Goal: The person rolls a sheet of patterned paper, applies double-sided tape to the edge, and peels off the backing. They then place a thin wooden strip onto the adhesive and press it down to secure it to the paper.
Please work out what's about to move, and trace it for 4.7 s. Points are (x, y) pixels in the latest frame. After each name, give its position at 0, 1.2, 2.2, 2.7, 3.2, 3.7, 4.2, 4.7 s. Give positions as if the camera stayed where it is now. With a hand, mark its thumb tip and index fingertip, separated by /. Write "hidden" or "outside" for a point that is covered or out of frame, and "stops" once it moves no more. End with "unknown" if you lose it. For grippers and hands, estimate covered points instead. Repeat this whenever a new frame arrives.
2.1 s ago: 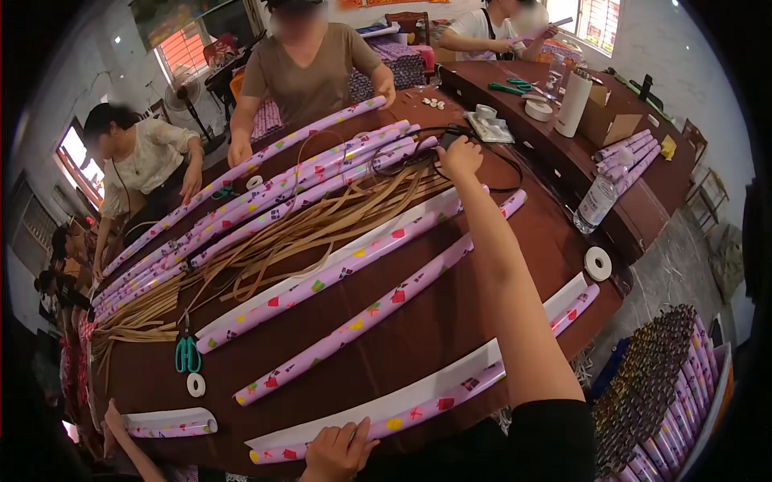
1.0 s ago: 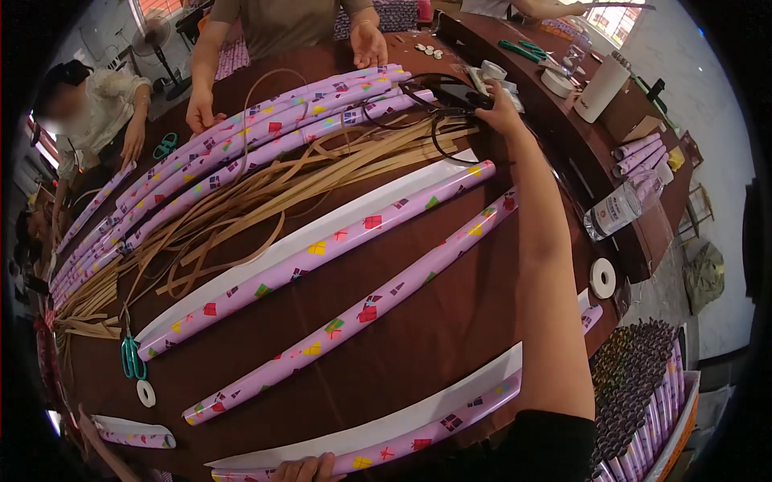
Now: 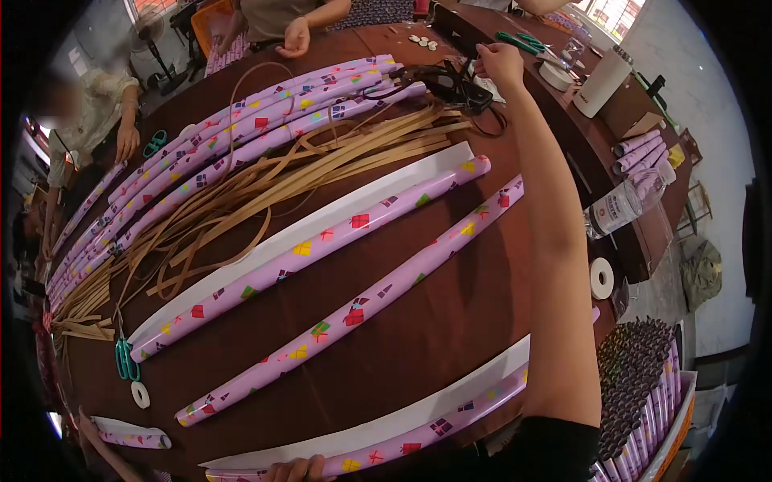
thin brown wooden strip: hidden hidden (292, 256) (202, 315) (261, 428) outside (326, 416) outside
rolled purple patterned paper with white flap: hidden (372, 469) (353, 478) outside outside outside outside outside
right hand: (469, 54)/(478, 60) (280, 179)/(262, 166) (333, 253)/(339, 236) (269, 328)/(272, 316) (364, 480)/(330, 470) outside (217, 343)/(239, 326) (218, 468)/(222, 466)

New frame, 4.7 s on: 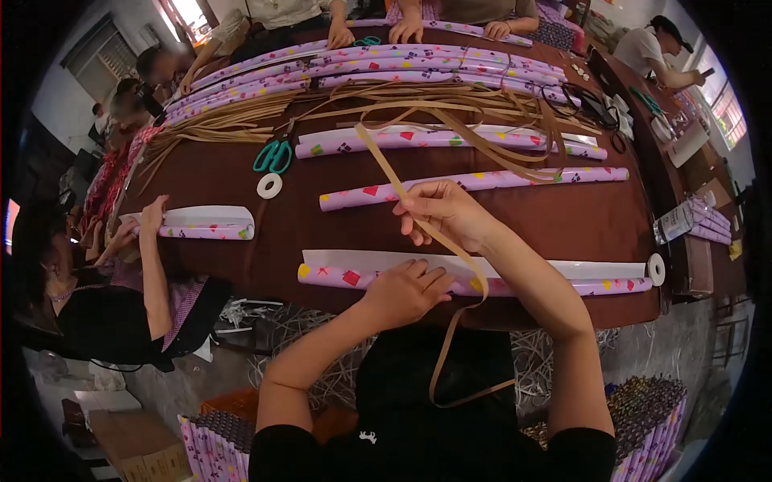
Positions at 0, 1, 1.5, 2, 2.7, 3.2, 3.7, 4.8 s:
thin brown wooden strip: (481, 283) (535, 315) (505, 292) (481, 275) (445, 261) (424, 256) (429, 261) (413, 269)
rolled purple patterned paper with white flap: (476, 280) (464, 282) (480, 291) (466, 291) (449, 270) stops
left hand: (448, 298)/(447, 279) (442, 299)/(440, 279) (446, 299)/(444, 276) (444, 300)/(444, 275) (426, 287)/(420, 267) (354, 255)/(353, 244) (343, 264)/(333, 245) (301, 263)/(300, 257)
right hand: (407, 199)/(397, 210) (510, 306)/(506, 306) (743, 290)/(733, 276) (432, 272)/(435, 272) (412, 251)/(418, 251) (406, 264)/(404, 256) (404, 278)/(397, 255) (403, 274)/(404, 267)

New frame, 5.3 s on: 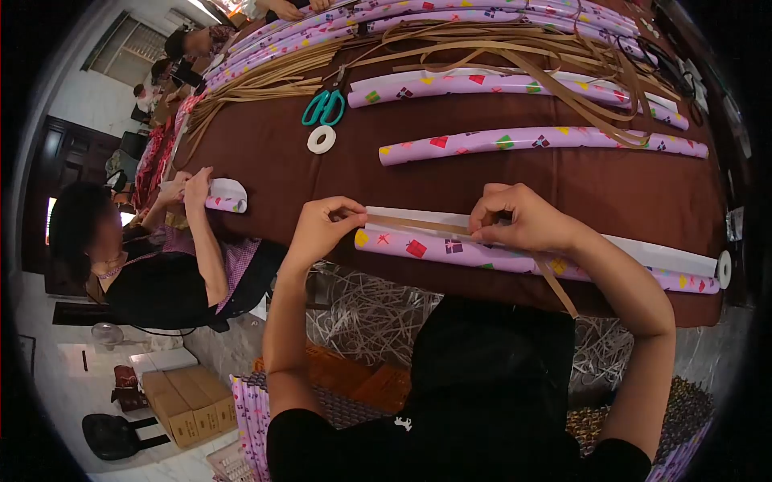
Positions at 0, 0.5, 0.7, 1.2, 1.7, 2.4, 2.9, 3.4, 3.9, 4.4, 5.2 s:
thin brown wooden strip: (489, 234) (491, 230) (492, 229) (494, 229) (492, 227) (491, 228) (528, 234) (552, 235) (553, 235) (588, 240) (605, 252)
rolled purple patterned paper with white flap: (531, 259) (531, 259) (531, 259) (531, 259) (531, 259) (535, 253) (545, 244) (572, 248) (573, 248) (605, 257) (645, 289)
left hand: (362, 218)/(361, 213) (364, 214)/(357, 209) (364, 214)/(356, 210) (365, 215)/(357, 210) (357, 211)/(352, 203) (470, 244)/(467, 230) (468, 247)/(470, 225) (471, 250)/(474, 227) (506, 263)/(505, 231) (541, 281)/(552, 243) (497, 280)/(514, 252)
right hand: (477, 241)/(474, 234) (475, 234)/(474, 227) (477, 233)/(476, 226) (478, 232)/(477, 226) (478, 232)/(477, 226) (484, 235)/(480, 212) (575, 253)/(583, 228) (577, 245)/(589, 217) (576, 244)/(589, 217) (636, 259)/(643, 258) (705, 276)/(706, 278)

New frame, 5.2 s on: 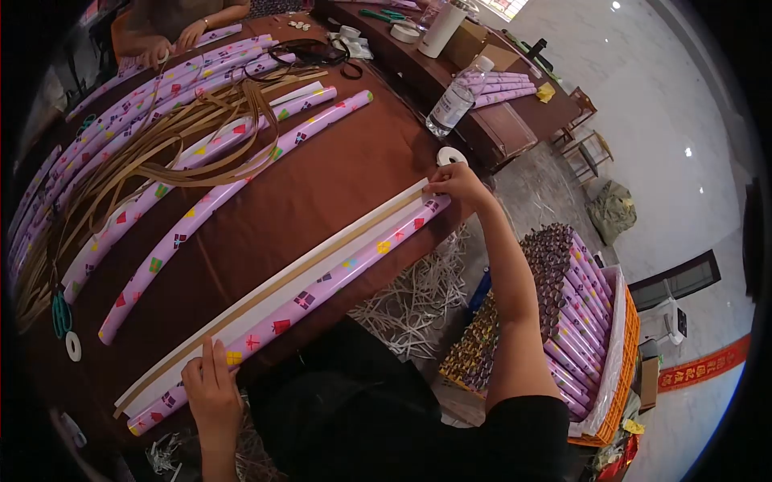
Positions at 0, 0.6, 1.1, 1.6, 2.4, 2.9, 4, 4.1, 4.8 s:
thin brown wooden strip: (289, 275) (288, 277) (242, 312) (219, 326) (208, 330) (206, 334) (199, 338) stops
rolled purple patterned paper with white flap: (302, 295) (300, 296) (244, 341) (240, 347) stops
right hand: (426, 189)/(430, 188) (421, 190)/(430, 184) (386, 179)/(383, 160) (213, 327)/(201, 320) (183, 342)/(170, 347) (179, 337)/(167, 343) (165, 339)/(143, 346) (165, 339)/(141, 345) (163, 339)/(137, 343)

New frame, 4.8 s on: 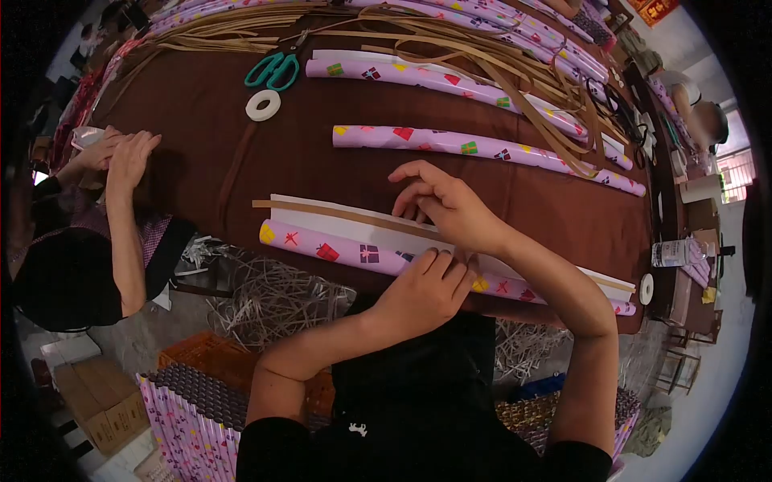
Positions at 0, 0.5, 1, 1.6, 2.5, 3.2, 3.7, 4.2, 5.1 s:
thin brown wooden strip: (452, 240) (452, 238) (450, 238) (450, 237) (451, 236) (455, 241) (464, 243) (468, 243) (476, 246)
rolled purple patterned paper with white flap: (457, 275) (457, 274) (456, 273) (456, 274) (456, 272) (456, 275) (464, 275) (464, 275) (478, 278)
right hand: (424, 207)/(393, 182) (422, 211)/(390, 181) (417, 204)/(392, 169) (414, 203)/(391, 168) (406, 195)/(376, 167) (419, 189)/(398, 151) (462, 223)/(441, 189) (461, 226)/(433, 197) (492, 235)/(468, 200)

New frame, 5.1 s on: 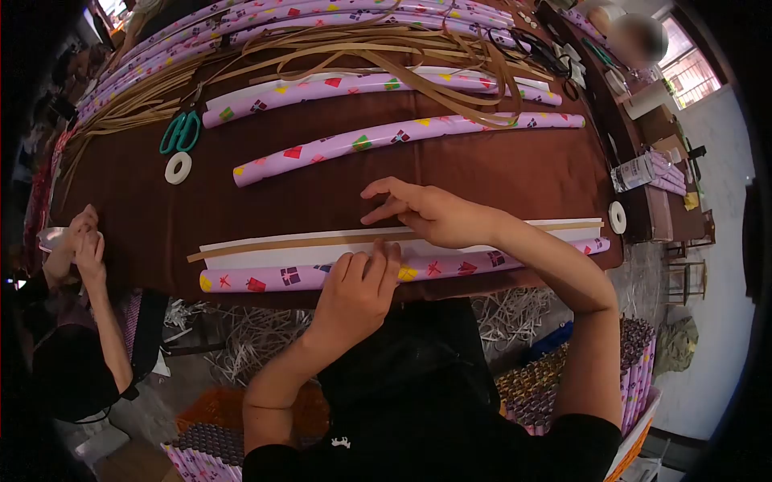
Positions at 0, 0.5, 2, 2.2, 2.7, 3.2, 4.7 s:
thin brown wooden strip: (396, 236) (392, 237) (387, 236) (387, 236) (384, 236) (387, 238) (417, 216)
rolled purple patterned paper with white flap: (404, 268) (400, 268) (396, 268) (396, 268) (394, 268) (395, 268) (440, 250)
right hand: (406, 220)/(367, 195) (389, 221)/(351, 193) (365, 246)/(320, 212) (363, 246)/(317, 214) (351, 244)/(304, 215) (358, 205)/(304, 171) (493, 231)/(492, 195)

